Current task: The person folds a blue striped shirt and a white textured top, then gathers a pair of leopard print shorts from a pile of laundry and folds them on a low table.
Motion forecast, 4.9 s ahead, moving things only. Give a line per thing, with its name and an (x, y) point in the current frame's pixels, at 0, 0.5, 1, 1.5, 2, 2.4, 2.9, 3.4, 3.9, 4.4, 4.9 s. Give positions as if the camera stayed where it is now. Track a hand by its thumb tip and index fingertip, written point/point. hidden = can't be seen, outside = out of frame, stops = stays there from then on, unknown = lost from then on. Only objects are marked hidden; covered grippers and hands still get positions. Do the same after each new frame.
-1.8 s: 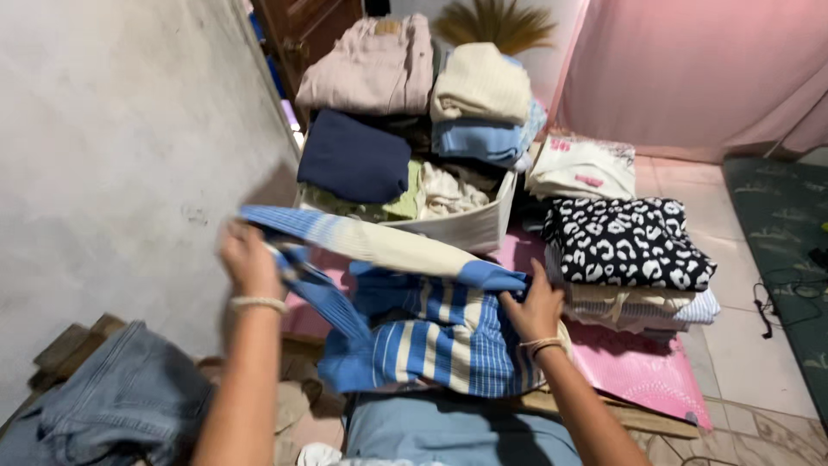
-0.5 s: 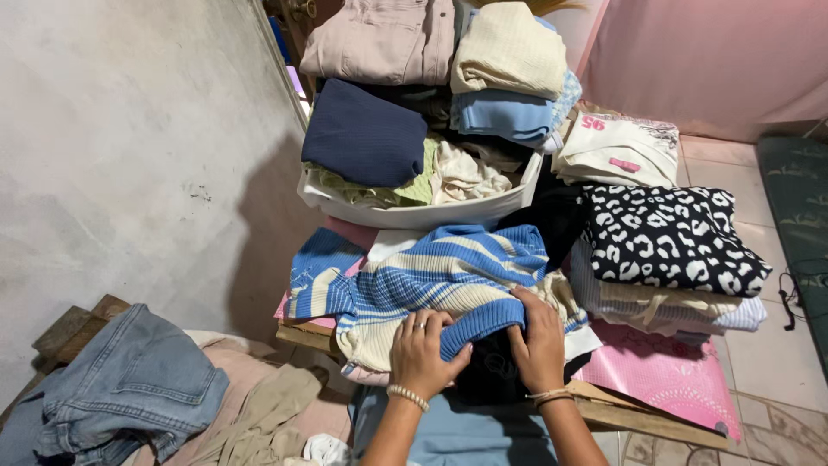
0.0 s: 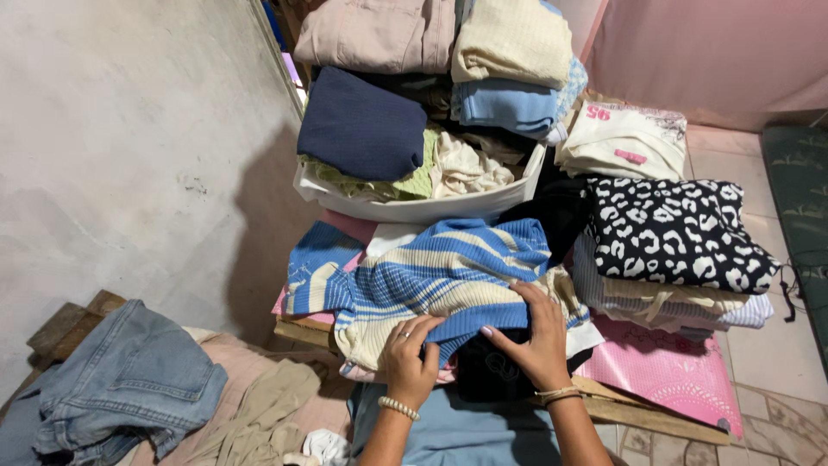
blue and cream striped knit shirt: (437, 282) (437, 286) (443, 292) (432, 269) (436, 225) (442, 201) (458, 225) (463, 228) (481, 222) (463, 225) (460, 154)
left hand: (430, 342)/(438, 321) (415, 339)/(422, 323) (364, 351)/(368, 317) (357, 289)/(356, 270) (334, 150)/(316, 148) (326, 24)/(308, 46) (441, 102)/(455, 112) (439, 147)/(460, 137) (428, 207)/(405, 171) (430, 177)/(403, 185) (372, 153)/(359, 151)
right hand: (485, 336)/(515, 287) (509, 329)/(515, 305) (513, 346)/(511, 319) (522, 298)/(529, 263) (595, 126)/(582, 128) outside (513, 106)/(503, 103) (492, 167)/(470, 67) (480, 121)/(458, 105) (421, 137)/(418, 85) outside

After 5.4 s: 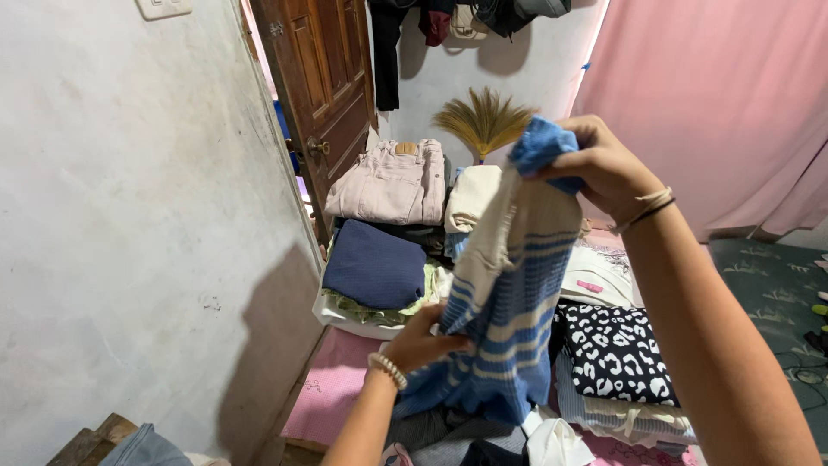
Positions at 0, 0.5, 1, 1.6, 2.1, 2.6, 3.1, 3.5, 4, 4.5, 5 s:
blue and cream striped knit shirt: (511, 291) (525, 306) (533, 312) (538, 341) (539, 346) (530, 336) (517, 319) (536, 329) (536, 345) (539, 309) (522, 298)
left hand: (470, 344)/(474, 324) (439, 285)/(458, 277) (469, 315)/(466, 311) (500, 354)/(499, 344) (506, 373)/(517, 309) (469, 354)/(457, 352) (447, 326)/(453, 333) (492, 363)/(500, 351) (478, 360)/(493, 360) (502, 360)/(507, 346) (432, 301)/(438, 318)
right hand: (541, 167)/(531, 152) (546, 204)/(533, 200) (545, 203)/(535, 196) (544, 250)/(527, 253) (562, 258)/(547, 267) (552, 232)/(532, 226) (563, 200)/(545, 195) (565, 215)/(547, 222) (563, 230)/(548, 240) (578, 191)/(558, 192) (582, 174)/(571, 169)

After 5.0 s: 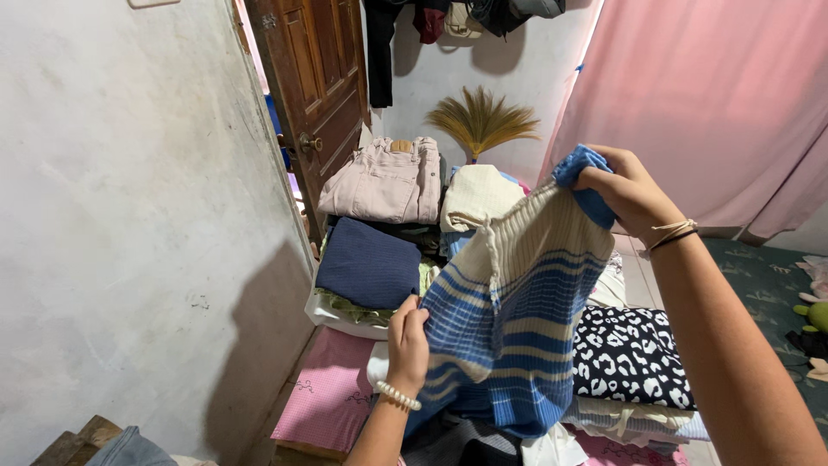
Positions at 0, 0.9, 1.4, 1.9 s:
blue and cream striped knit shirt: (517, 304) (470, 284) (385, 299) (375, 326)
left hand: (427, 307)/(433, 324) (450, 364)/(462, 357) (263, 302)/(317, 300) (355, 381)/(352, 403)
right hand: (578, 179)/(567, 174) (528, 152)/(513, 147) (483, 164)/(469, 150) (501, 284)/(500, 264)

